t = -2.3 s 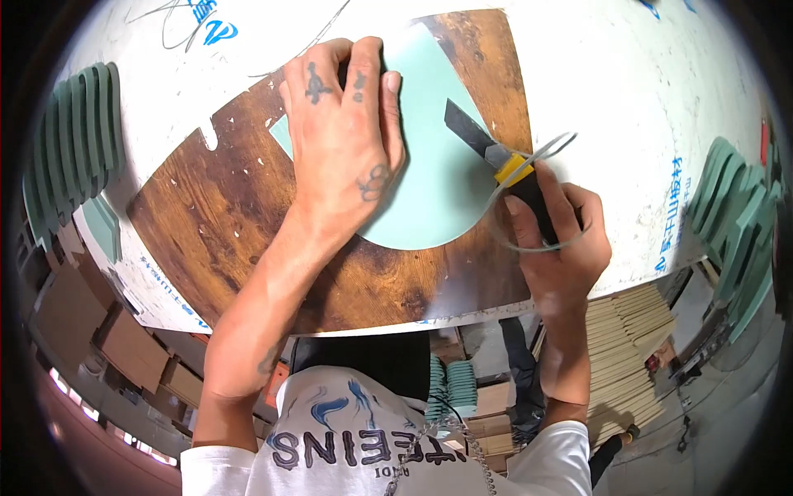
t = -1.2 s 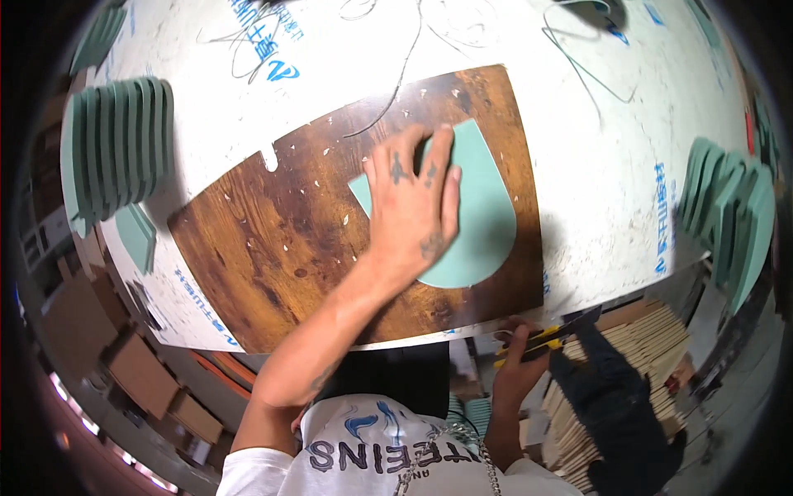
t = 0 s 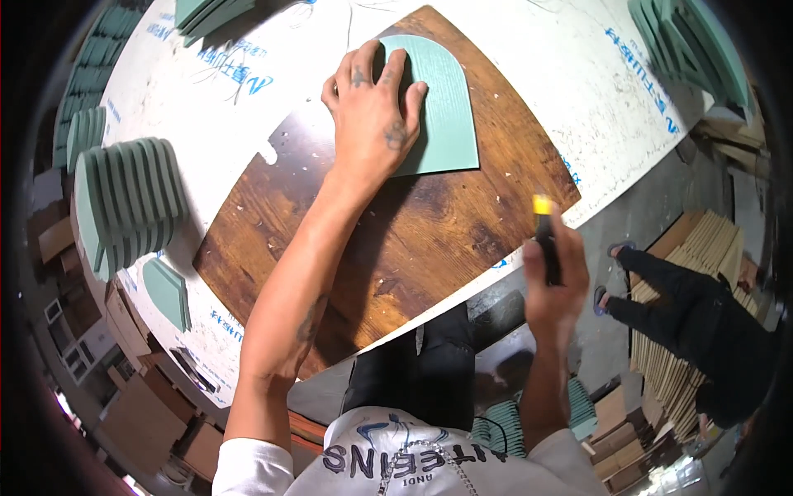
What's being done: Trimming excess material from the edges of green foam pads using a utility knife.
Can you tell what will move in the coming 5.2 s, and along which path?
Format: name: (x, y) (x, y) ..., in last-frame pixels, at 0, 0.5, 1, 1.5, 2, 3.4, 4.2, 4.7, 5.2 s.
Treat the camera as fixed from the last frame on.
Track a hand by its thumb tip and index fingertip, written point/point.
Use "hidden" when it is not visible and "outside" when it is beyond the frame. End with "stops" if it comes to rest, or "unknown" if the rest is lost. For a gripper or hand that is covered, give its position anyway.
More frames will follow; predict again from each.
yellow and black utility knife: (543, 208) (500, 216) (503, 197) (498, 139) (502, 130) (518, 146) (496, 83) (494, 130) (486, 108)
green arch-shaped foam pad: (419, 112) (426, 116) (422, 117) (426, 119) (421, 123) (423, 126) (421, 120) (396, 134) (395, 133)
left hand: (416, 90)/(400, 53) (423, 77)/(402, 48) (403, 85)/(402, 49) (403, 89)/(400, 59) (422, 93)/(436, 53) (423, 99)/(384, 80) (415, 93)/(387, 66) (374, 97)/(326, 94) (367, 100)/(329, 96)
right hand: (523, 245)/(551, 207) (498, 249)/(516, 220) (503, 226)/(518, 194) (502, 169)/(512, 139) (514, 161)/(519, 128) (526, 171)/(531, 142) (514, 100)/(505, 71) (511, 158)/(503, 119) (504, 127)/(493, 92)

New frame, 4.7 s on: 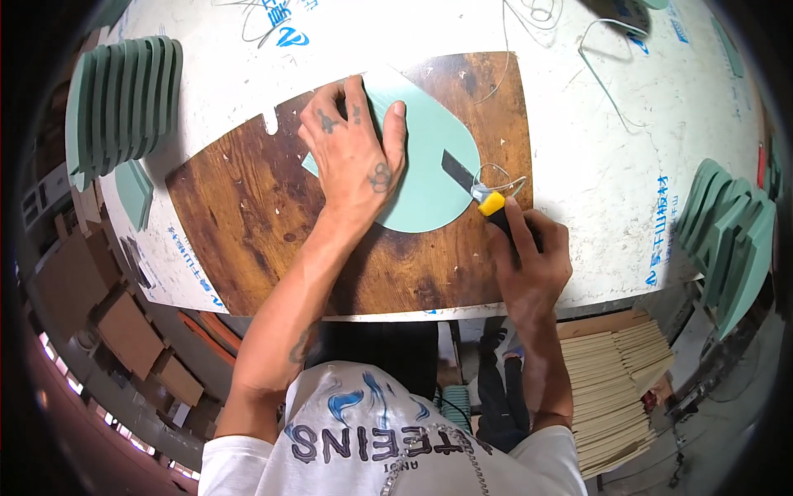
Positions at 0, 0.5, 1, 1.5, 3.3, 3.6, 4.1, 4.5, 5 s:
yellow and black utility knife: (492, 203) (498, 182) (477, 129) (411, 65) (671, 49) (679, 40) (642, 29) (547, 124) (495, 216)
green arch-shaped foam pad: (403, 155) (402, 155) (400, 155) (395, 149) outside outside outside stops
green arch-shaped foam pad: hidden hidden hidden hidden outside hidden outside (445, 109) (444, 122)
left hand: (401, 112)/(357, 82) (392, 112)/(358, 85) (389, 120)/(365, 111) (397, 130)/(375, 119) outside unknown
right hand: (491, 232)/(505, 202) (502, 206)/(513, 176) (495, 154)/(490, 115) (433, 84)/(425, 53) (657, 20)/(647, 24) (668, 12)/(657, 14) (636, 30)/(604, 19) (520, 144)/(520, 136) (482, 250)/(521, 215)

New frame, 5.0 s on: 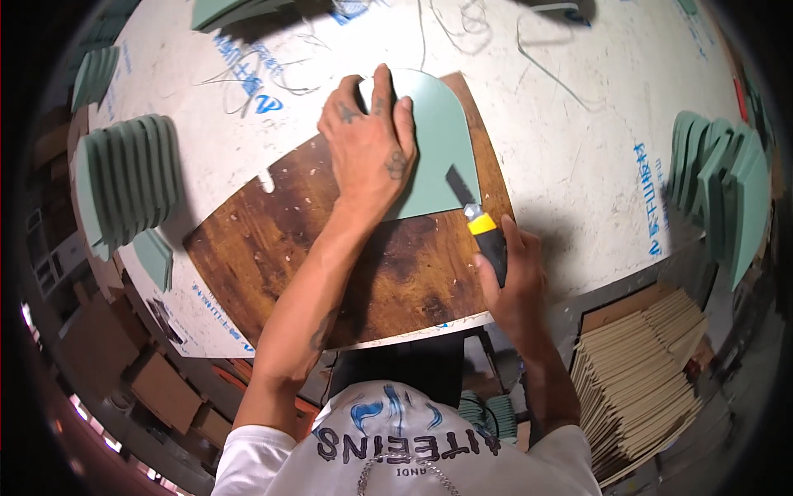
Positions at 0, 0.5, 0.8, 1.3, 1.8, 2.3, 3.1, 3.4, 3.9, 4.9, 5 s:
yellow and black utility knife: (482, 224) (494, 236) (501, 231) (495, 206) (484, 118) (476, 199) (481, 169) (473, 128) (495, 214) (484, 125) (482, 120)
green arch-shaped foam pad: (415, 149) (416, 149) (418, 149) (418, 150) (422, 148) (390, 166) (388, 162) (392, 163) (409, 169) (402, 163) (405, 163)
left hand: (408, 102)/(383, 69) (406, 100)/(375, 64) (394, 100)/(366, 71) (382, 105)/(371, 75) (382, 111)/(373, 76) (398, 119)/(371, 91) (382, 118)/(371, 89) (385, 124)/(375, 93) (394, 120)/(381, 102) (387, 139)/(376, 109) (387, 138)/(375, 109)
right hand: (477, 259)/(505, 218) (494, 265)/(515, 233) (500, 259)/(520, 228) (500, 236)/(515, 200) (495, 145)/(503, 113) (481, 234)/(495, 195) (490, 202)/(499, 162) (490, 159)/(492, 119) (495, 247)/(511, 208) (507, 152)/(497, 108) (504, 145)/(492, 103)

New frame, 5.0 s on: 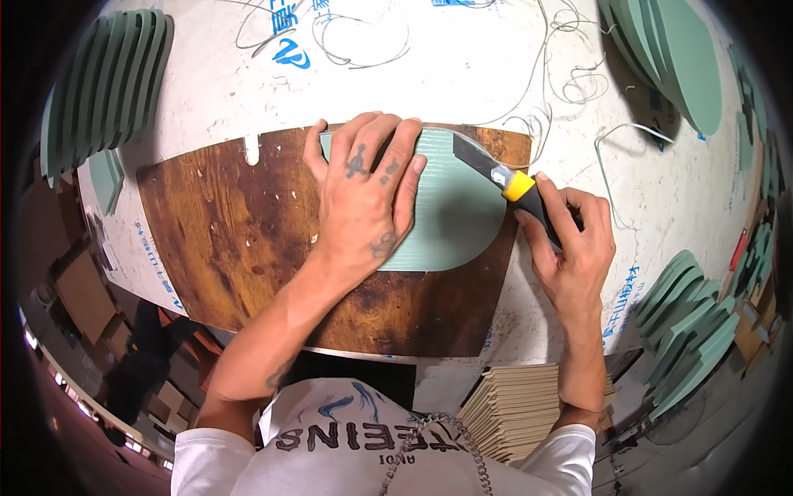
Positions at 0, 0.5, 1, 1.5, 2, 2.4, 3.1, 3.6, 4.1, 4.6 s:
yellow and black utility knife: (518, 186) (448, 309) (455, 307) (466, 269) (447, 214) (428, 195) (523, 243) (559, 249) (484, 249) (461, 211)
green arch-shaped foam pad: (421, 198) (373, 255) (371, 253) (370, 253) (364, 256) (353, 250) (365, 246) (364, 238) (364, 244) (375, 244)
left hand: (413, 159)/(417, 123) (392, 212)/(385, 166) (373, 207)/(352, 171) (373, 210)/(351, 172) (373, 214)/(340, 202) (362, 215)/(331, 208) (386, 240)/(354, 199) (440, 290)/(426, 231) (390, 275)/(372, 235) (353, 216)/(318, 185)
right hand: (524, 218)/(540, 179) (440, 329)/(463, 309) (448, 324)/(472, 305) (462, 291)/(485, 265) (458, 241)/(463, 202) (440, 222)/(443, 182) (516, 266)/(533, 233) (551, 274)/(559, 238) (494, 268)/(497, 236) (475, 236)/(463, 204)

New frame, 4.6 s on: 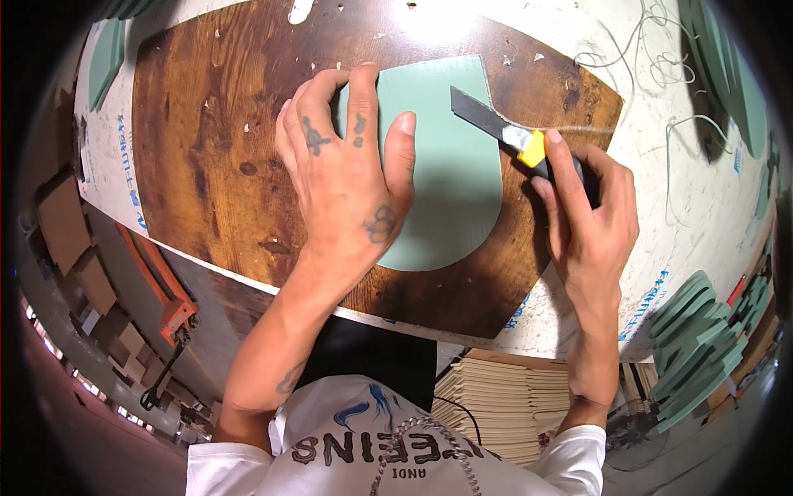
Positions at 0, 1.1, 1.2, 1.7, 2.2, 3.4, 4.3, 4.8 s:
yellow and black utility knife: (533, 149) (583, 73) (646, 148) (468, 358) (470, 442) (457, 297) (503, 244) (558, 184)
green arch-shaped foam pad: (419, 161) (416, 183) (413, 183) (433, 255) (462, 329) (457, 139) (447, 165) (451, 169)
left hand: (398, 121)/(368, 67) (401, 141)/(398, 91) (394, 137)/(387, 88) (400, 298)/(427, 241) (376, 321)/(403, 283) (522, 85)/(511, 41) (510, 76)/(508, 56) (511, 81)/(509, 62)
right hand: (536, 187)/(544, 137) (584, 102)/(599, 70) (634, 170)/(636, 145) (450, 349)/(449, 340) (469, 455)/(467, 408) (441, 309)/(468, 305) (482, 262)/(515, 247) (546, 213)/(573, 190)

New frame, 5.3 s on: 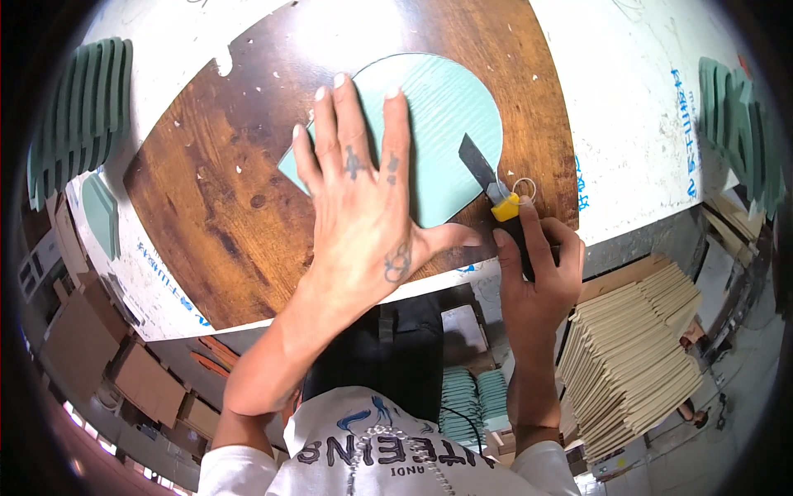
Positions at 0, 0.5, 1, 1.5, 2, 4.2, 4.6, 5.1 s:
yellow and black utility knife: (506, 207) (512, 196) (518, 146) (511, 136) (494, 149) (277, 15) (566, 225) (573, 292)
green arch-shaped foam pad: (403, 143) (398, 151) (393, 153) (377, 155) (356, 153) (374, 153) (374, 155) (488, 255)
left hand: (474, 230)/(396, 77) (445, 217)/(412, 99) (431, 228)/(412, 108) (386, 223)/(396, 123) (363, 253)/(386, 128) (377, 142)/(349, 145) (377, 132)/(330, 98) (477, 193)/(473, 169)
right hand: (495, 237)/(518, 201) (505, 223)/(524, 192) (519, 174)/(530, 136) (525, 169)/(517, 121) (509, 182)/(498, 128) (314, 29)/(285, 2) (528, 238)/(543, 229) (541, 290)/(543, 294)

